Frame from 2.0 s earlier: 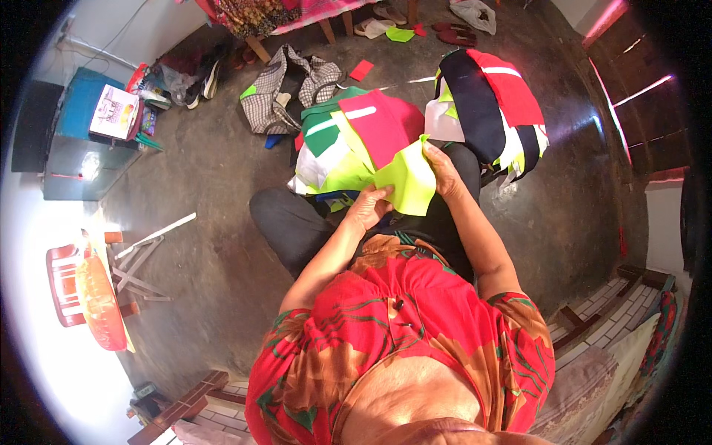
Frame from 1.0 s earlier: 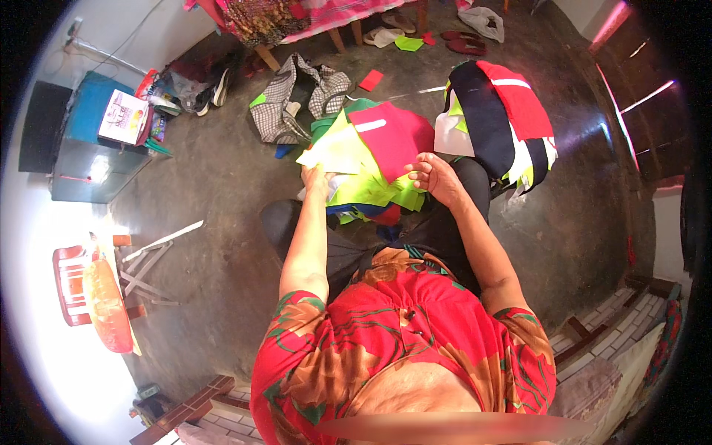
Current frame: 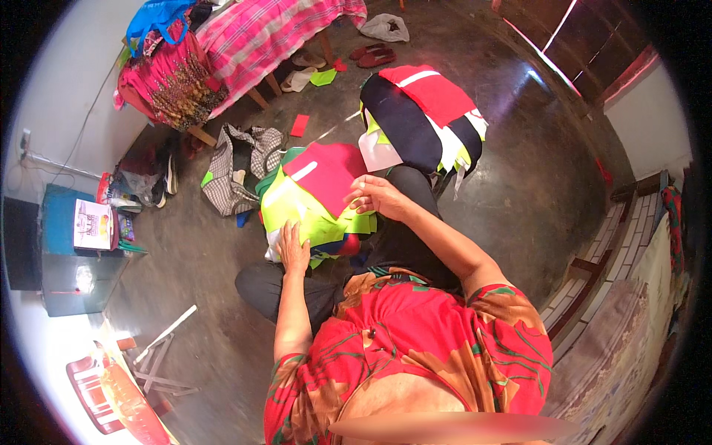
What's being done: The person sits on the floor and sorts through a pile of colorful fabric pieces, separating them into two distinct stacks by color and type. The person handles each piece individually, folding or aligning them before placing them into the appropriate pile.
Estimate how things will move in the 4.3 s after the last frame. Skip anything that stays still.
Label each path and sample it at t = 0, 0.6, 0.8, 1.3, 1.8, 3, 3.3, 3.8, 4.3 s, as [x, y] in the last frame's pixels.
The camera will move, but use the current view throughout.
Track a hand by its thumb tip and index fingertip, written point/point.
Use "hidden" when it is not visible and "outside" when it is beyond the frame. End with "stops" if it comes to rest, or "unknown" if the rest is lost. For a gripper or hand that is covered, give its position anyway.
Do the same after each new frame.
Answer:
red fabric piece: [432, 93] [432, 93] [431, 89] [433, 84] [363, 157] [295, 209] [275, 208] [302, 216] [301, 207]
right hand: [361, 183]/[354, 186] [433, 121]/[438, 112] [436, 117]/[442, 112] [443, 97]/[448, 96] [375, 129]/[377, 128] [309, 162]/[309, 156] [323, 193]/[321, 190] [351, 224]/[350, 221] [351, 226]/[353, 221]

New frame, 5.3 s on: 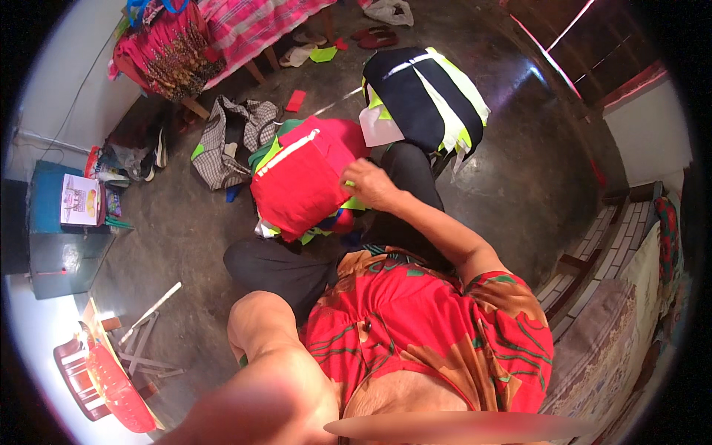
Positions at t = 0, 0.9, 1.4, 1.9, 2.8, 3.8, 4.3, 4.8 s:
wide navy fabric piece: [405, 100] [399, 98] [374, 104] [323, 188] [292, 160] [291, 147] stops
right hand: [346, 188]/[346, 183] [436, 120]/[446, 118] [404, 116]/[403, 115] [352, 203]/[346, 196] [340, 119]/[339, 114] [385, 159]/[382, 153] stops

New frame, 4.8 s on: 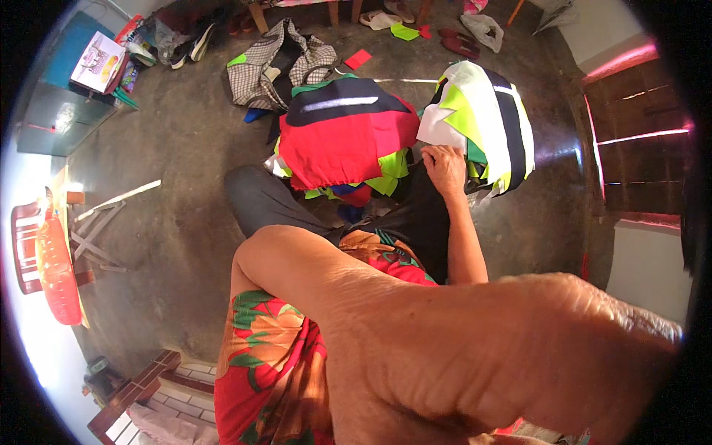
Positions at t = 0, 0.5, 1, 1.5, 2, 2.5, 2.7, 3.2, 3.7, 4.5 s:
long navy fabric strip: [511, 119] [511, 119] [511, 119] [511, 119] [511, 119] [511, 119] [509, 128] [521, 131] [497, 114] [449, 124]
right hand: [426, 153]/[427, 152] [428, 154]/[429, 153] [426, 154]/[426, 152] [422, 151]/[422, 152] [429, 156]/[427, 152] [511, 172]/[523, 172] [509, 169]/[519, 172] [527, 161]/[530, 164] [492, 151]/[483, 144] [432, 150]/[409, 138]

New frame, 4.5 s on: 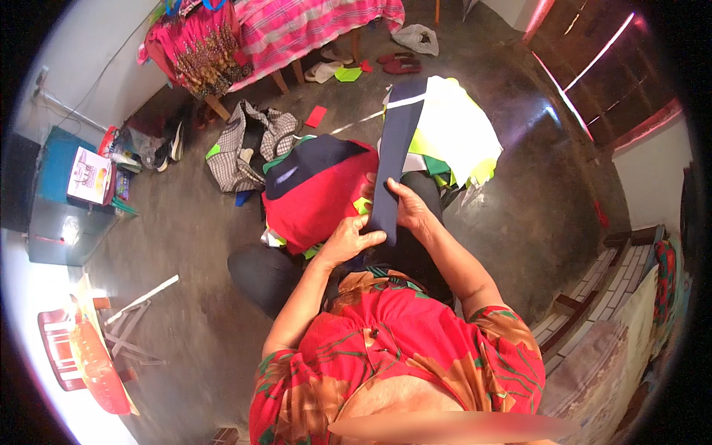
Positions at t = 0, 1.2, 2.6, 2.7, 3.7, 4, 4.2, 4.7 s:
long navy fabric strip: [395, 150] [320, 199] [321, 194] stops
white fabric piece: [454, 122] [454, 122] [454, 122] [454, 122] [463, 130] [447, 165] [409, 182] [392, 212]
left hand: [382, 238]/[385, 227] [276, 245]/[273, 238] [296, 247]/[291, 230] [296, 248]/[290, 231] [291, 239]/[287, 230] [292, 228]/[284, 220] [331, 233]/[309, 212] [327, 229]/[324, 222]
right hand: [390, 179]/[370, 176] [380, 160]/[379, 162] [361, 196]/[355, 177] [363, 190]/[357, 172] [476, 111]/[478, 109] [410, 148]/[408, 144] [351, 204]/[352, 198] [342, 233]/[339, 227]

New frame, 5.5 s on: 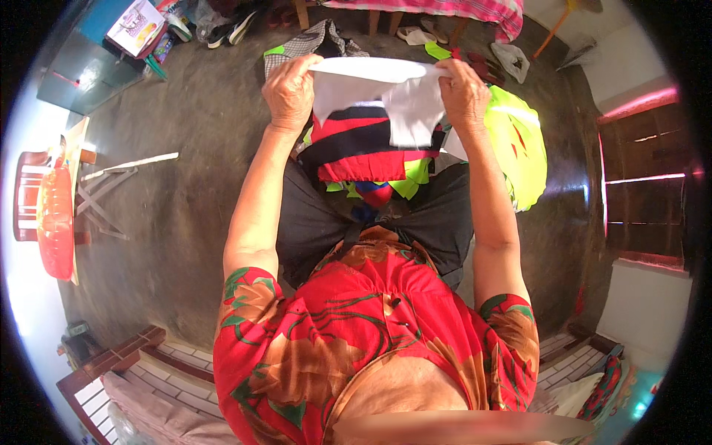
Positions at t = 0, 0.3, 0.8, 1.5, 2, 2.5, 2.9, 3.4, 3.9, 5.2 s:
white fabric piece: [376, 89] [357, 97] [367, 139] [371, 142] [375, 138] stops
neon yellow fabric piece: hidden hidden hidden hidden hidden [505, 127] [505, 127] [505, 127] [503, 119] [421, 172]
left hand: [307, 72]/[317, 63] [306, 120]/[313, 112] [315, 153]/[320, 157] [324, 160]/[332, 157] [333, 173]/[348, 167] [339, 180]/[352, 161] [337, 181]/[350, 161] [339, 179]/[351, 161] [341, 178]/[353, 160] [384, 175]/[384, 169]
right hand: [447, 78]/[443, 68] [430, 127]/[425, 122] [401, 178]/[398, 179] [409, 172]/[405, 170] [409, 169]/[414, 161] [401, 167]/[411, 143] [477, 145]/[482, 133] [473, 140]/[487, 122] [489, 132]/[490, 126] [422, 162]/[417, 163]

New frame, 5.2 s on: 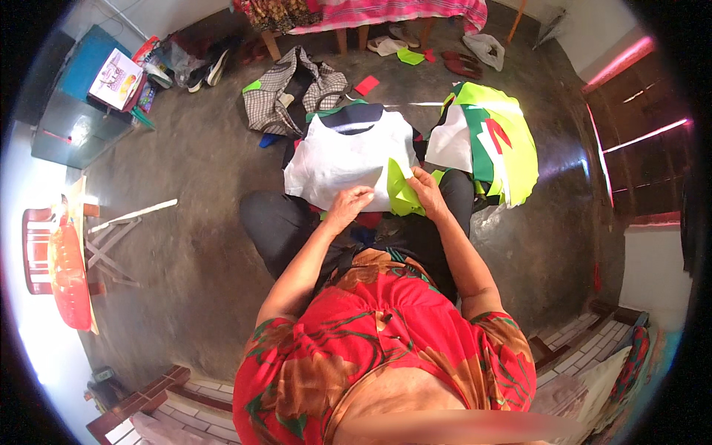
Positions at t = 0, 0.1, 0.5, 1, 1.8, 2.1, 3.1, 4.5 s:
neon yellow fabric piece: [402, 189] [396, 191] [377, 194] [366, 196] [349, 95] [336, 126] [337, 117] [337, 117]
neon yellow fabric piece: hidden hidden [394, 210] [391, 212] [395, 213] [394, 212] [405, 197] [364, 124]
left hand: [371, 196]/[370, 190] [376, 190]/[381, 192] [378, 186]/[382, 192] [359, 187]/[366, 183] [338, 99]/[341, 87] [318, 131]/[321, 112] [396, 202]/[396, 193] [346, 126]/[336, 109]
right hand: [407, 177]/[402, 178] [402, 183]/[396, 183] [383, 204]/[379, 194] [384, 214]/[378, 206] [383, 209]/[379, 202] [383, 210]/[378, 203] [402, 174]/[396, 169] [401, 172]/[394, 175]

